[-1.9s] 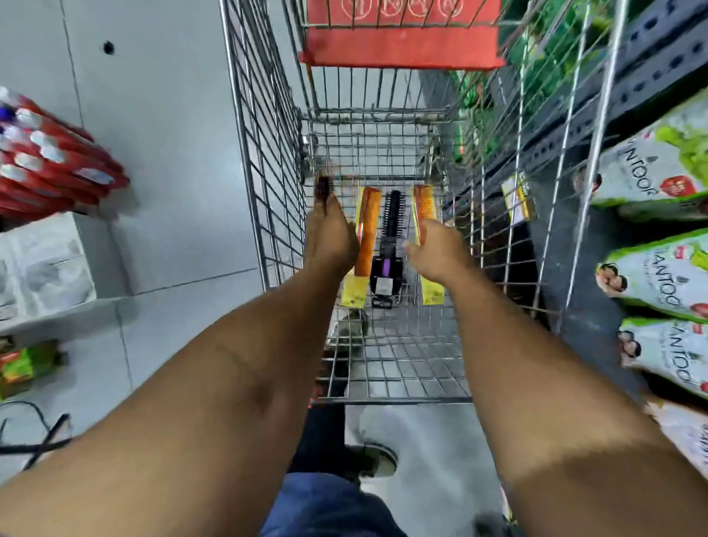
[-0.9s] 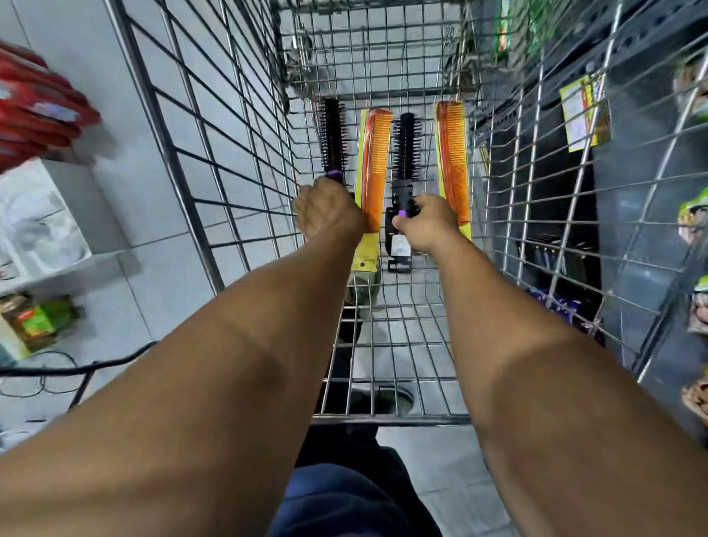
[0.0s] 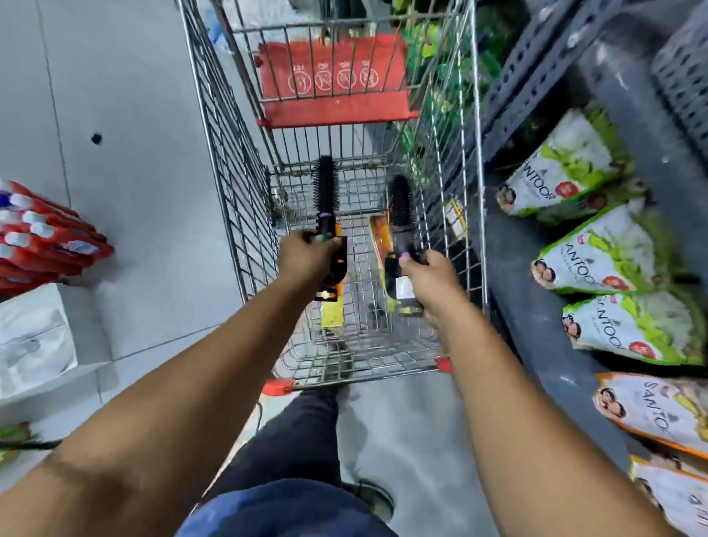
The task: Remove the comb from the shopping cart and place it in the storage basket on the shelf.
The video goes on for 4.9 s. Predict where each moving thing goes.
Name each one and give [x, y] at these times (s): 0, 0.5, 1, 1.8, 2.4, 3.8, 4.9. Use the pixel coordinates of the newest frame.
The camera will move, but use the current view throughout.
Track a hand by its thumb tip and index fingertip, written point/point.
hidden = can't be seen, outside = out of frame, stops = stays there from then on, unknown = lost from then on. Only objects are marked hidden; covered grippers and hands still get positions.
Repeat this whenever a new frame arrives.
black and purple round hairbrush: [325, 226] [508, 312] outside outside outside hidden hidden
black round hairbrush with white label: [403, 244] outside hidden outside outside outside outside
left hand: [341, 240]/[331, 237] [506, 306]/[497, 317] outside outside outside outside [318, 258]/[306, 255]
right hand: [406, 255]/[402, 259] outside outside outside outside outside [403, 258]/[406, 246]

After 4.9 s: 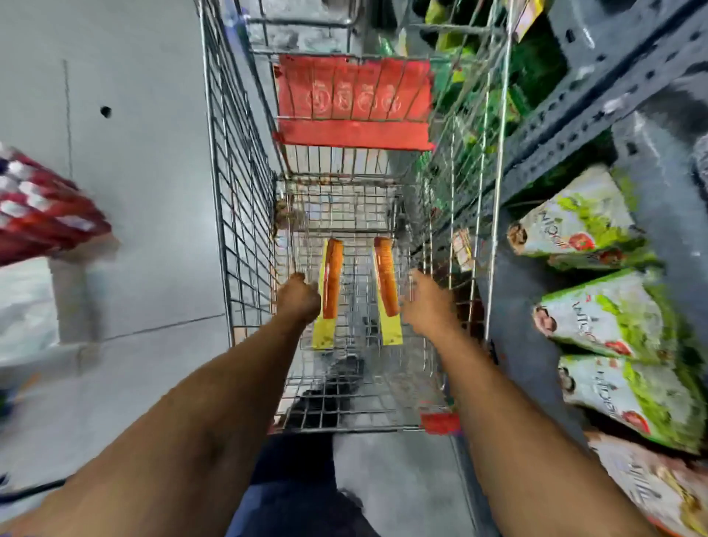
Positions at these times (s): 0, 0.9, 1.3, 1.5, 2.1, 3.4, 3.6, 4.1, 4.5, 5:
orange comb on yellow card: [330, 291] [329, 285] [328, 281] [326, 279] [340, 270] outside outside outside outside outside
orange comb on yellow card: [387, 290] [387, 285] [385, 284] [386, 285] [417, 281] outside outside outside outside outside
left hand: [314, 283]/[303, 276] [325, 312]/[312, 305] [329, 297]/[331, 304] [330, 297]/[335, 302] [345, 298]/[349, 303] unknown
right hand: [401, 298]/[407, 284] [392, 307]/[405, 297] [386, 305]/[390, 305] [391, 300]/[391, 299] [425, 309]/[418, 299] outside outside outside outside outside

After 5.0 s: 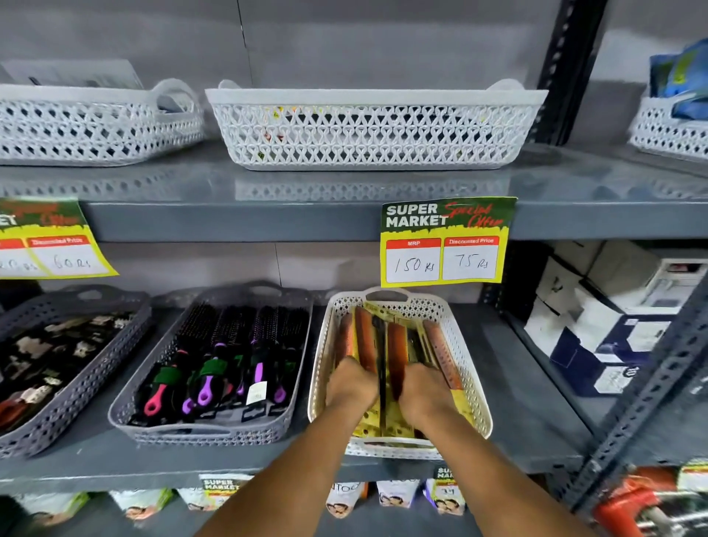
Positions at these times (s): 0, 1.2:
orange comb on yellow card: [365, 365] [381, 369]
left hand: [371, 369]/[368, 373] [373, 361]/[353, 355]
right hand: [411, 391]/[403, 383] [419, 381]/[431, 364]

